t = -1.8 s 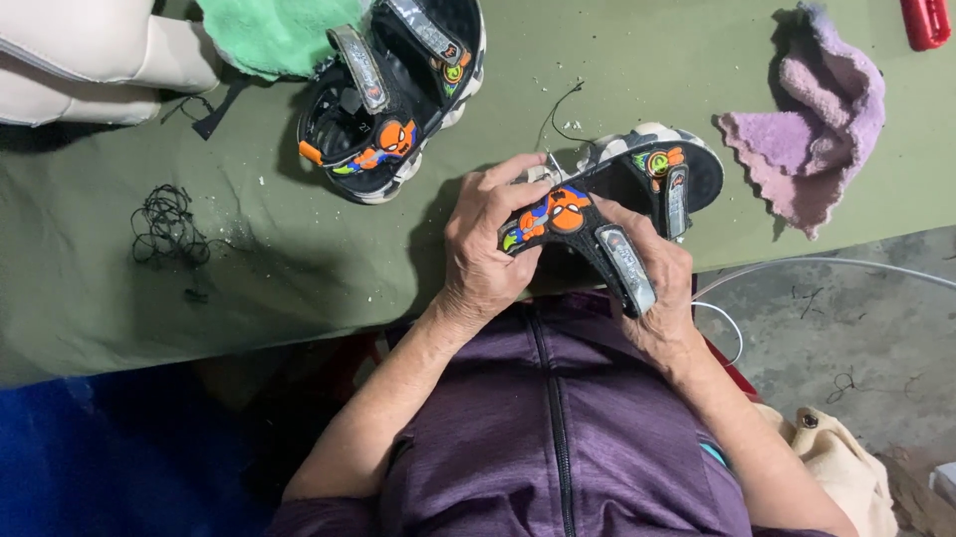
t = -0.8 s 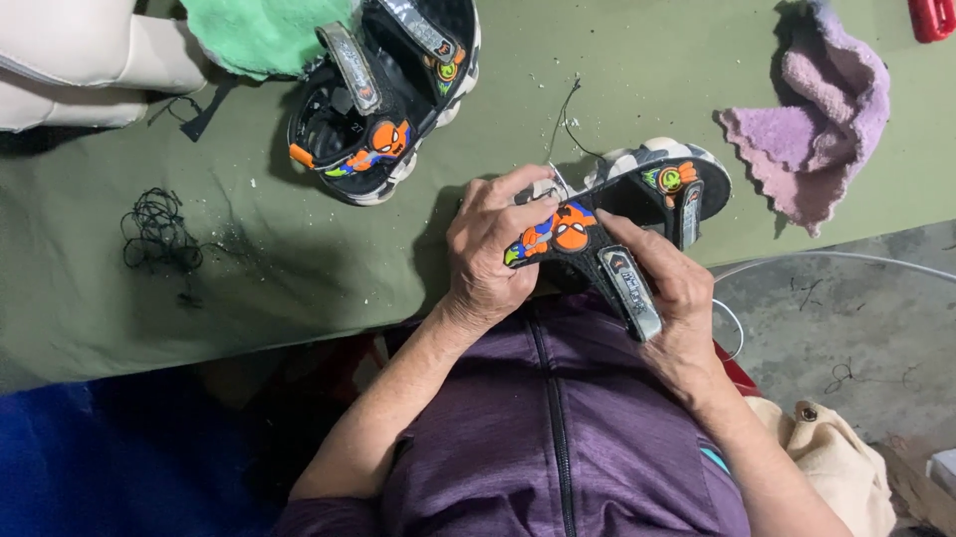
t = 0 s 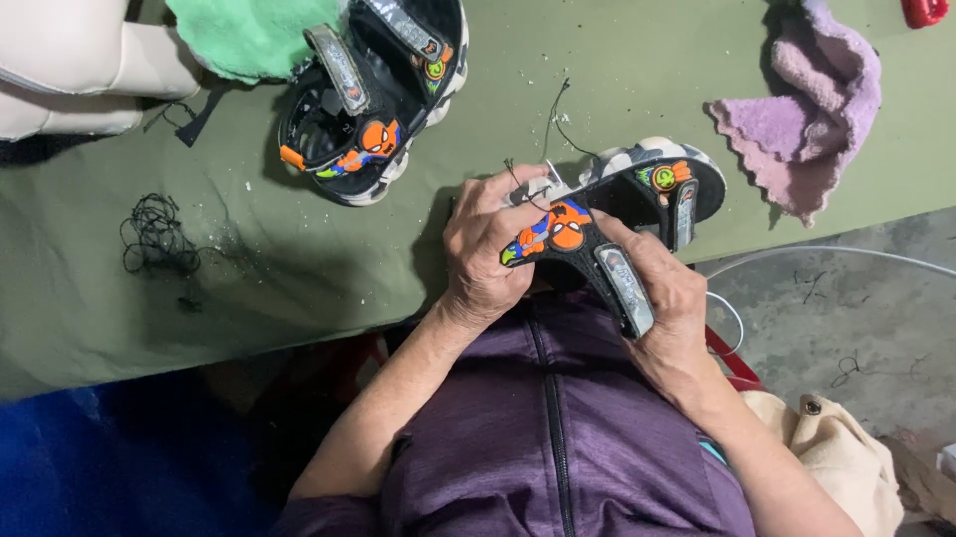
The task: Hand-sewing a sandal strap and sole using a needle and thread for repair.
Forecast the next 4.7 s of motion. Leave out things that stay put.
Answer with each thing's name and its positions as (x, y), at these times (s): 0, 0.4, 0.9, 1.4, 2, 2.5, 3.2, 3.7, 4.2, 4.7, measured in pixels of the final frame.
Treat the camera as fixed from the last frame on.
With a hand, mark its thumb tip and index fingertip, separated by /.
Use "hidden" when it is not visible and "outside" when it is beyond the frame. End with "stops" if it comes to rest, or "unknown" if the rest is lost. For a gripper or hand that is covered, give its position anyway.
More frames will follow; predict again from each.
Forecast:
wooden-handled sewing awl: (554, 175) (551, 174) (550, 174) (549, 169) (552, 174) (547, 169) (543, 176) (564, 210) (584, 242) (603, 274)
black sewing thread strand: (554, 116) (554, 116) (554, 116) (545, 133) (549, 128) stops
left hand: (541, 214)/(548, 211) (534, 301)/(498, 204) (487, 175)/(524, 137) (512, 127)/(514, 141) (537, 159)/(533, 173) (507, 187)/(524, 186) (517, 232)/(519, 216) (514, 214)/(520, 214) (519, 216)/(524, 203) (542, 203)/(524, 218)
right hand: (579, 266)/(585, 217) (584, 264)/(595, 217) (584, 259)/(596, 217) (598, 257)/(595, 214) (586, 261)/(593, 211) (588, 258)/(600, 207) (579, 262)/(589, 217) (577, 278)/(611, 237) (582, 272)/(591, 238) (592, 287)/(606, 266)

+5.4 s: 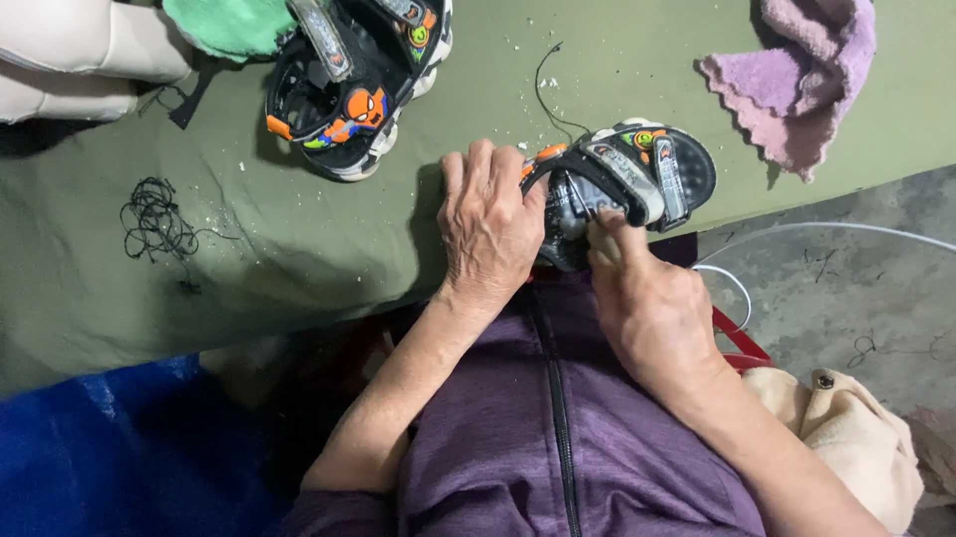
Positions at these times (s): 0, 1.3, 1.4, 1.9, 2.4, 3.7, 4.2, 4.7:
black Spider-Man sandal: (589, 191) (588, 185) (587, 184) (587, 184) (586, 184) (565, 142) stops
wooden-handled sewing awl: (603, 233) (606, 227) (605, 228) (616, 226) (604, 223) (593, 194) (589, 187) (593, 182)
left hand: (541, 161)/(515, 181) (547, 174)/(522, 174) (542, 174)/(519, 171) (549, 168)/(521, 169) (550, 168)/(524, 167) (524, 120)/(485, 137) (525, 115)/(488, 131) (528, 116)/(490, 130)
right hand: (599, 259)/(602, 221) (614, 217)/(614, 236) (610, 236)/(617, 243) (619, 229)/(620, 228) (610, 248)/(605, 218) (578, 197)/(595, 176) (602, 187)/(592, 199) (591, 204)/(597, 186)

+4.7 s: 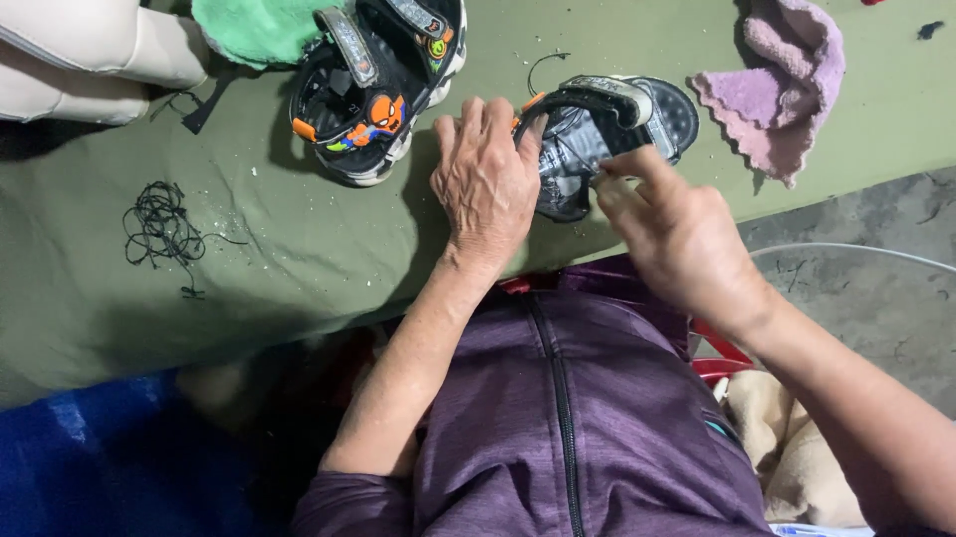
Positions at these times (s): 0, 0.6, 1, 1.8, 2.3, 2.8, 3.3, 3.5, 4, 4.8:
wooden-handled sewing awl: (603, 179) (600, 184) (609, 185) (614, 187) (613, 179) (626, 181) (627, 194) (626, 197) (634, 193) (629, 184)
left hand: (544, 117)/(505, 131) (546, 119)/(506, 130) (548, 121)/(506, 134) (549, 122)/(514, 119) (549, 119)/(519, 126) (540, 136)/(512, 126) (551, 153)/(519, 136) (549, 154)/(521, 130) (546, 155)/(530, 131) (543, 107)/(513, 138)
right hand: (602, 199)/(607, 183) (612, 211)/(608, 169) (643, 185)/(608, 189) (634, 180)/(598, 198) (616, 199)/(619, 172) (625, 196)/(636, 159) (628, 194)/(604, 196) (631, 199)/(635, 211) (636, 203)/(638, 170) (631, 191)/(620, 171)

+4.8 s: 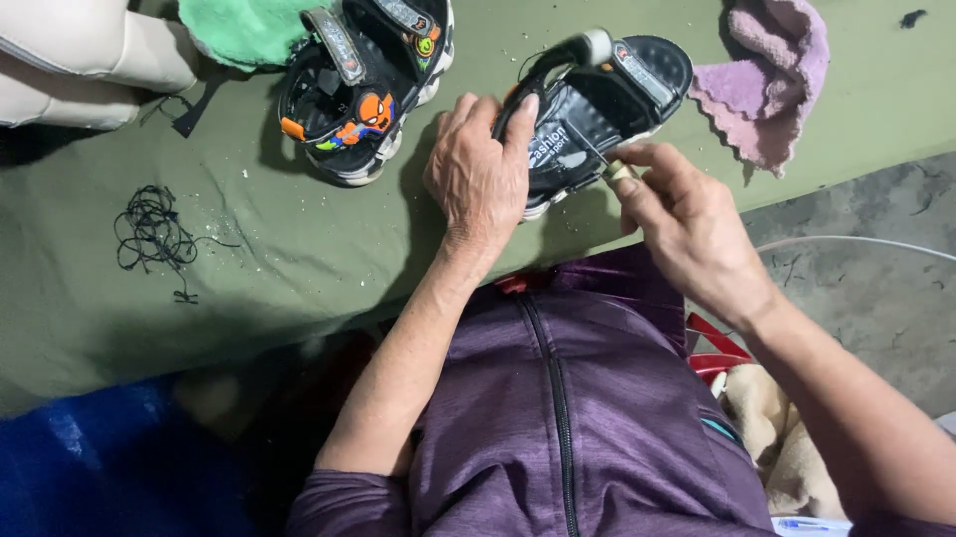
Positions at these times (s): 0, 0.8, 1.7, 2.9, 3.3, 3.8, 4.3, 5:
black Spider-Man sandal: (580, 127) (577, 124) (583, 123) (582, 119) (574, 101) (573, 96) (565, 84) (578, 88)
wooden-handled sewing awl: (620, 176) (768, 47) (619, 163) (630, 173) (641, 151) (720, 38) (724, 53) (724, 53)
left hand: (532, 102)/(504, 134) (539, 114)/(501, 143) (535, 95)/(509, 125) (527, 98)/(503, 65) (511, 107)/(527, 71) (537, 134)/(528, 48) (527, 140)/(531, 55) (530, 96)/(531, 106)
right hand: (622, 182)/(611, 164) (773, 48)/(767, 19) (621, 171)/(621, 143) (634, 182)/(631, 153) (646, 164)/(636, 136) (724, 39)/outside (545, 101)/(551, 100) (582, 95)/(573, 80)

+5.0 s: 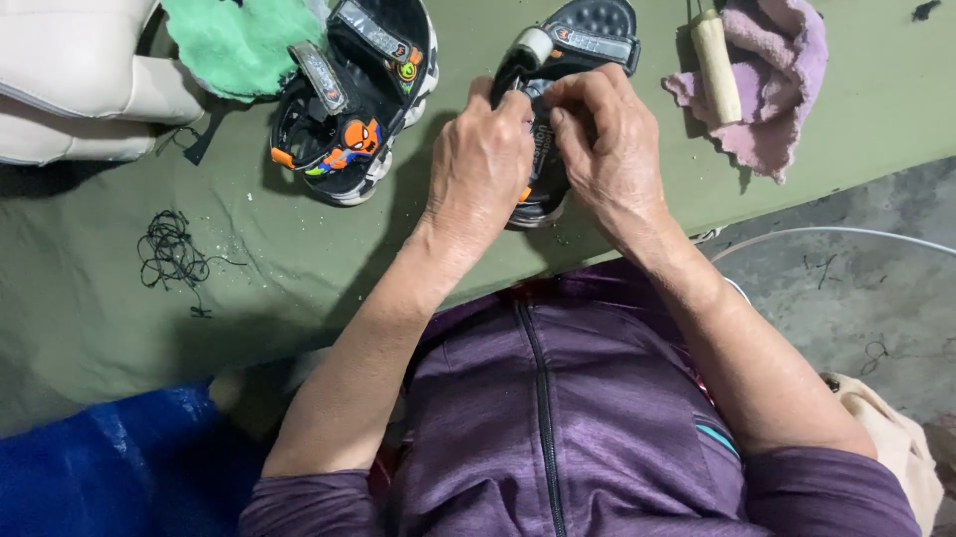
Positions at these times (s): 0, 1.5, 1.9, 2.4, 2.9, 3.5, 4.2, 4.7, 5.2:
black Spider-Man sandal: (559, 104) (540, 105) (540, 104) (541, 95) (558, 95) (579, 96) (584, 101) (577, 105) (574, 108)
left hand: (513, 114)/(514, 123) (504, 122)/(513, 112) (495, 125)/(503, 59) (499, 138)/(507, 61) (537, 133)/(459, 64) (541, 151)/(448, 62) (553, 160)/(541, 105) (533, 128)/(535, 149) (532, 126)/(540, 131)
right hand: (562, 111)/(551, 97) (541, 129)/(544, 127) (519, 129)/(535, 107) (541, 126)/(545, 125) (567, 125)/(572, 134) (556, 132)/(574, 111) (566, 134)/(582, 125) (577, 105)/(597, 125) (558, 121)/(568, 134)

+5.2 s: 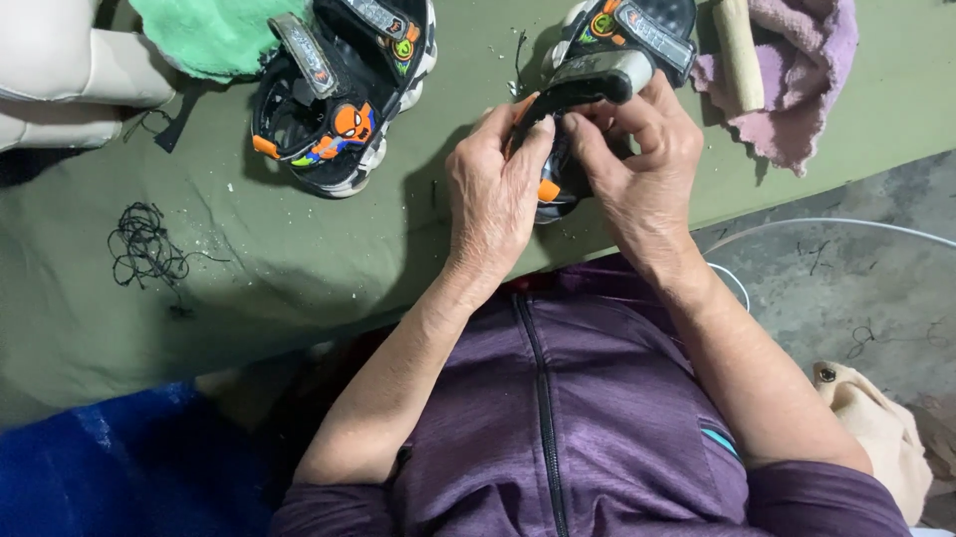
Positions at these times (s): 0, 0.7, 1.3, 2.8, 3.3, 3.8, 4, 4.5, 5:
black Spider-Man sandal: (587, 97) (583, 95) (584, 97) (563, 91) (573, 105) stops
left hand: (542, 117)/(549, 121) (540, 119)/(549, 111) (542, 115)/(552, 121) (534, 87)/(526, 126) (543, 94)/(537, 105) (539, 95)/(533, 104) stops
right hand: (570, 111)/(580, 125) (584, 116)/(589, 101) (558, 111)/(570, 113) (564, 117)/(574, 111) (590, 88)/(577, 71) (589, 100)/(601, 97) (563, 111)/(563, 85) (575, 111)/(572, 83) (567, 106)/(575, 104)

